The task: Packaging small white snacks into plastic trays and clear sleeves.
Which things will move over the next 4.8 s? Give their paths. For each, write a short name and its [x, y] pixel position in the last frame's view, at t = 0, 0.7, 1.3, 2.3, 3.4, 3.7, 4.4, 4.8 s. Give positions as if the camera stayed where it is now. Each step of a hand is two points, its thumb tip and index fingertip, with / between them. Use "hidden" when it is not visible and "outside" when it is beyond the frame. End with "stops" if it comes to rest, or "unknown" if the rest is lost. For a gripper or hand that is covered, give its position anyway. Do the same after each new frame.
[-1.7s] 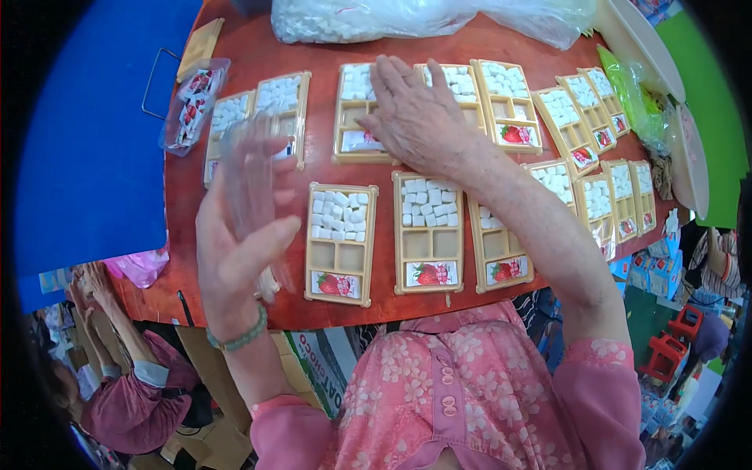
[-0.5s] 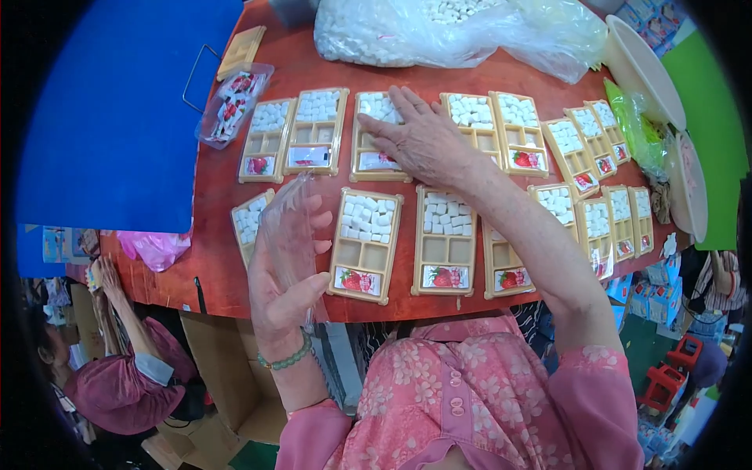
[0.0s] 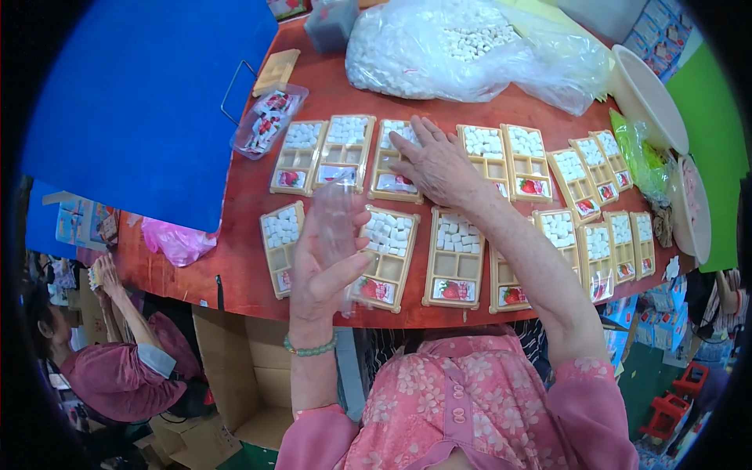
stack of clear plastic lids: [336, 241] [360, 212] [361, 188] [463, 146] [466, 161] [475, 160] [476, 164] [456, 155]
clear plastic lid: hidden hidden [399, 180] [487, 149] [484, 164] [485, 164] [482, 165] [476, 164]
left hand: [365, 259]/[339, 191] [400, 237]/[355, 171] [398, 196]/[371, 149] [486, 156]/[469, 134] [480, 174]/[470, 156] [485, 178]/[472, 148] [486, 187]/[475, 157] [481, 176]/[468, 134]
right hand: [399, 167]/[398, 133] [406, 160]/[410, 150] [415, 168]/[411, 175] [499, 144]/[500, 141] [495, 155]/[501, 149] [495, 155]/[498, 150] [491, 159]/[497, 153] [489, 157]/[496, 143]

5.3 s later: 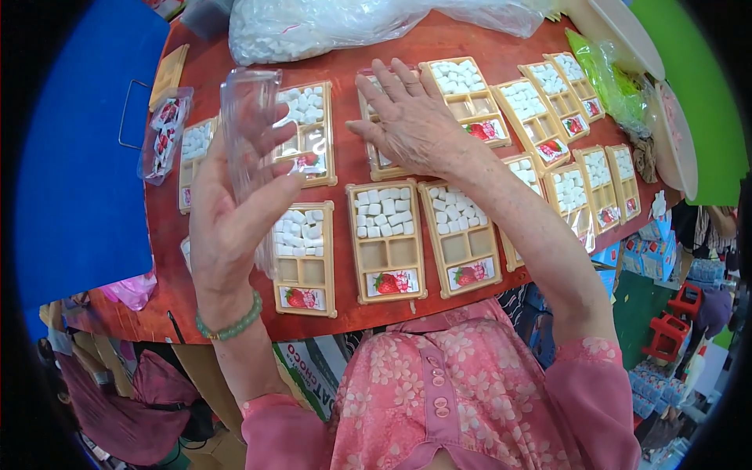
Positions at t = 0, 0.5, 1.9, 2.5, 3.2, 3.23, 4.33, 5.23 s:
stack of clear plastic lids: [251, 153] [267, 167] [277, 166] [340, 172] [347, 131] [349, 131] [407, 94] [418, 97]
beige tray of white snacks: [388, 127] [374, 125] [358, 116] stops
clear plastic lid: [388, 125] [375, 123] [358, 116] stops
clear plastic lid: hidden hidden hidden [346, 172] [406, 136] [407, 135] [460, 80] [455, 101]
left hand: [290, 178]/[266, 96] [267, 159]/[282, 113] [252, 160]/[287, 113] [384, 204]/[340, 97] [417, 150]/[366, 79] [419, 148]/[363, 75] [451, 92]/[427, 58] [455, 105]/[437, 88]
right hand: [357, 124]/[367, 74] [339, 125]/[351, 75] [347, 126]/[345, 89] [353, 172]/[345, 180] [451, 131]/[436, 133] [452, 127]/[436, 125] [488, 61]/[494, 60] [477, 73]/[479, 68]

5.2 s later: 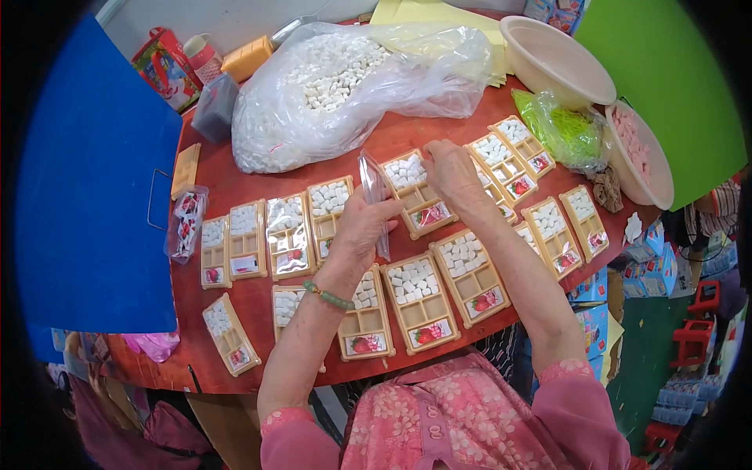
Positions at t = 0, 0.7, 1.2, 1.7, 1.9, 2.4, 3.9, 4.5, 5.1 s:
stack of clear plastic lids: [375, 197] [376, 201] [355, 201] [374, 216] [392, 224] [405, 224] [431, 163] [425, 185] [432, 188]
beige tray of white snacks: [417, 193] [407, 196] [389, 202] [381, 199] stops
clear plastic lid: [415, 190] [409, 196] [390, 202] [381, 199] stops
clear plastic lid: hidden hidden hidden hidden hidden hidden [470, 168] [474, 193] [473, 196]
left hand: [401, 200]/[391, 186] [403, 209]/[396, 191] [393, 218]/[366, 185] [427, 236]/[374, 167] [440, 250]/[383, 173] [429, 242]/[415, 192] [472, 190]/[447, 154] [452, 198]/[428, 183] [454, 188]/[448, 186]
right hand: [428, 162]/[430, 157] [418, 167]/[423, 167] [403, 183]/[408, 179] [397, 208]/[390, 208] [400, 218]/[392, 217] [487, 309]/[468, 316] [491, 145]/[485, 141] [485, 172]/[482, 162] [481, 169]/[484, 160]

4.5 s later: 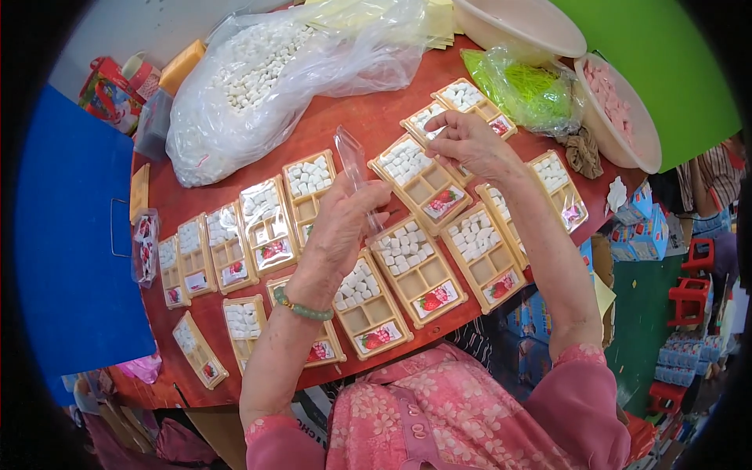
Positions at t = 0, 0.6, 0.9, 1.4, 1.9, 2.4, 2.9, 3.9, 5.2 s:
stack of clear plastic lids: [356, 174] [362, 176] [367, 174] [362, 166] [357, 156] [357, 153] [336, 145] hidden hidden
beige tray of white snacks: [421, 181] [421, 181] [415, 179] [403, 172] [398, 163] [392, 162] [378, 167] [364, 169] [364, 169]
clear plastic lid: [418, 174] [419, 177] [420, 179] [409, 172] [406, 162] [399, 162] [381, 167] [364, 169] [364, 169]
clear plastic lid: hidden hidden hidden hidden hidden hidden hidden [374, 151] [458, 120]
left hand: [384, 186]/[364, 170] [385, 175]/[383, 171] [389, 169]/[387, 166] [380, 154]/[380, 155] [371, 135]/[376, 143] [372, 132]/[376, 141] [367, 135]/[353, 133] [374, 148]/[357, 98] [435, 111]/[430, 88]
right hand: [429, 148]/[427, 136] [425, 145]/[429, 134] [431, 149]/[431, 142] [427, 148]/[428, 143] [433, 161]/[429, 148] [433, 196]/[422, 172] [416, 199]/[406, 180] [390, 184]/[373, 181] [504, 123]/[501, 135]

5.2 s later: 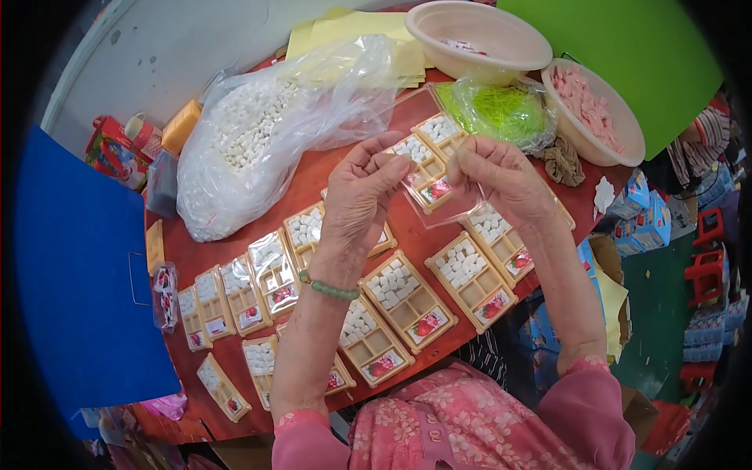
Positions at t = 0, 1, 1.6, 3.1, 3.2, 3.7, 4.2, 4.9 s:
clear plastic lid: [430, 159] [417, 163] [419, 171] [407, 180] stops
left hand: [400, 160]/[395, 137] [408, 163]/[389, 152] [409, 175]/[393, 171] [431, 176]/[402, 147] [430, 177]/[403, 149] [274, 193]/[274, 194] [164, 251]/[148, 255] [173, 205]/[160, 192]
right hand: [459, 161]/[460, 171] [444, 157]/[445, 150] [442, 157]/[446, 153] [448, 163]/[453, 164] [446, 164]/[451, 167] [443, 164]/[446, 160] [444, 165]/[449, 159] [418, 190]/[421, 181]

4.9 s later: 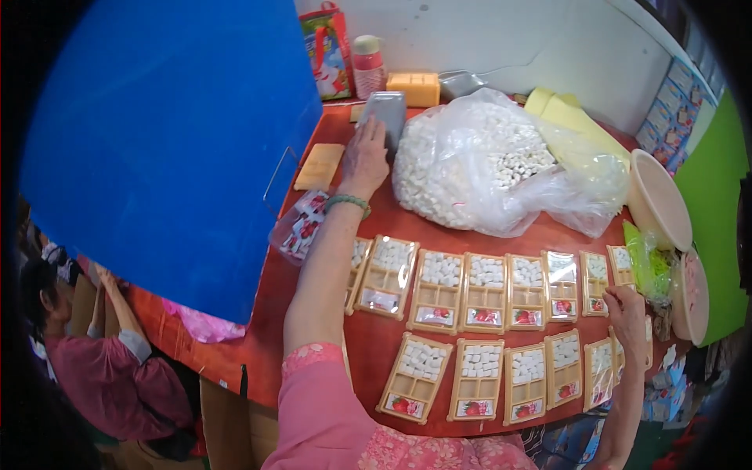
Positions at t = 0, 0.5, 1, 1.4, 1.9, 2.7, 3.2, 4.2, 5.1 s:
clear plastic lid: hidden hidden hidden hidden [359, 82] [610, 248] [632, 281] [613, 270] [608, 276]
left hand: [386, 147]/[383, 123] [401, 122]/[382, 126] [385, 108]/[369, 114] [364, 109]/[351, 108] [353, 91]/[342, 92] [563, 274]/[564, 278] [624, 280]/[617, 262] [603, 281]/[603, 249] [608, 278]/[606, 254]
right hand: [608, 296]/[610, 291] [613, 318]/[615, 312] [611, 329]/[615, 324] [613, 332]/[615, 327] [617, 324]/[621, 316] [612, 277]/[609, 270] [645, 274]/[643, 270] [627, 264]/[626, 264] [622, 272]/[622, 276]

